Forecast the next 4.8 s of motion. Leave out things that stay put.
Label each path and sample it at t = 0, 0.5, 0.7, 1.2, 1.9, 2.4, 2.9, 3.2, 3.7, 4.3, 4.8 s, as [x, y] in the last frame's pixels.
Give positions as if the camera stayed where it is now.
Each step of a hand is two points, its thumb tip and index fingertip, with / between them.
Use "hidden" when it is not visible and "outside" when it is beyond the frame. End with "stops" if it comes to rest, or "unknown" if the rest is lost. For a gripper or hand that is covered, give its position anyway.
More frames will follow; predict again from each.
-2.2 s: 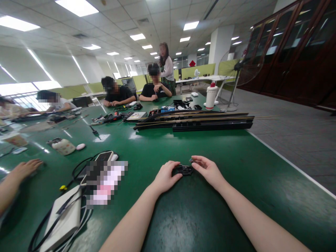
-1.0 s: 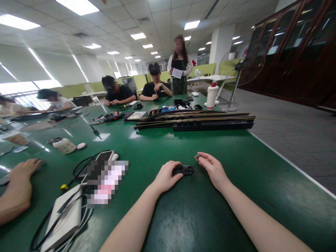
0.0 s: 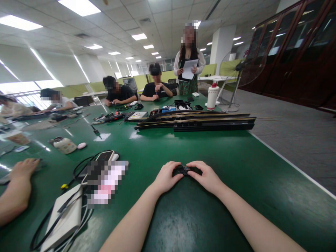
right hand: [189, 172]/[186, 167] [189, 176]/[184, 172] [190, 177]/[184, 169] [191, 167]/[188, 162] [193, 164]/[188, 163] [193, 165]/[188, 163] [193, 163]/[187, 162] [193, 162]/[188, 161] [196, 161]/[191, 161] [197, 160]/[193, 160] [196, 159]/[192, 158]

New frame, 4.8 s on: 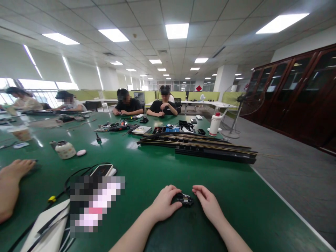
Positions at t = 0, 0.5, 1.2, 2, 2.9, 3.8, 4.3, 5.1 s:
small gray scroll wheel: [186, 198] [185, 197] [187, 197] [196, 188] [198, 186] [187, 196] stops
right hand: [196, 189]/[192, 187] [187, 203]/[184, 198] [190, 200]/[188, 195] [197, 191]/[197, 186] [200, 188]/[199, 183] [189, 199]/[187, 193] [187, 204]/[183, 196] [187, 205]/[183, 197]

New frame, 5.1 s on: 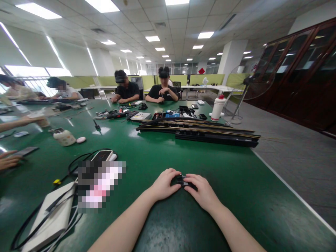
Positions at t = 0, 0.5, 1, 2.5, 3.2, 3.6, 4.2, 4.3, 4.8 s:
small gray scroll wheel: [184, 180] [185, 178] [186, 179] [184, 181] [188, 177] [195, 172] [202, 169] stops
right hand: [186, 187]/[183, 180] [189, 184]/[186, 174] [189, 186]/[186, 175] [186, 187]/[183, 182] [190, 180]/[189, 175] [196, 175]/[196, 171] [204, 170]/[203, 166] stops

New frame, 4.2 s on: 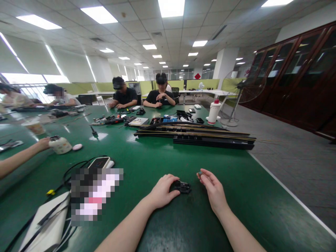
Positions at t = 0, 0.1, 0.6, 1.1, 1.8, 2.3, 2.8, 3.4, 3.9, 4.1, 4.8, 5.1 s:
small gray scroll wheel: [200, 174] [199, 174] [198, 173] [187, 183] [182, 186] stops
right hand: [201, 174]/[201, 170] [202, 174]/[201, 170] [200, 175]/[200, 170] [189, 184]/[188, 178] [185, 193]/[180, 185] [187, 190]/[184, 180] [188, 190]/[184, 180] [188, 190]/[184, 180] stops

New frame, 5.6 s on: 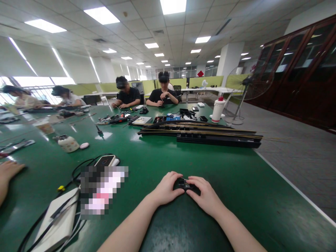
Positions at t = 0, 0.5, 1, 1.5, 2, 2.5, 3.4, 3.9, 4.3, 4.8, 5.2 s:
small gray scroll wheel: [187, 183] [186, 184] [191, 180] [200, 173] [204, 171] [204, 171] [187, 183] stops
right hand: [189, 190]/[186, 183] [189, 191]/[185, 186] [193, 182]/[191, 178] [200, 175]/[200, 172] [205, 173]/[206, 169] [206, 173]/[206, 168] [189, 189]/[185, 184] [188, 190]/[185, 184] [188, 191]/[185, 185] [191, 190]/[187, 179] [191, 189]/[187, 180]

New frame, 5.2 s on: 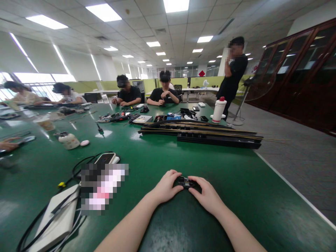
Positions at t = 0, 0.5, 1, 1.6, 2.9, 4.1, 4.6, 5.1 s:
small gray scroll wheel: [187, 181] [187, 181] [187, 182] [187, 182] [194, 178] [202, 171] [204, 170] [205, 169]
right hand: [191, 188]/[187, 179] [191, 187]/[187, 179] [191, 189]/[188, 180] [189, 189]/[187, 184] [194, 180]/[194, 175] [204, 173]/[204, 169] [207, 172]/[206, 168] [206, 172]/[206, 167]

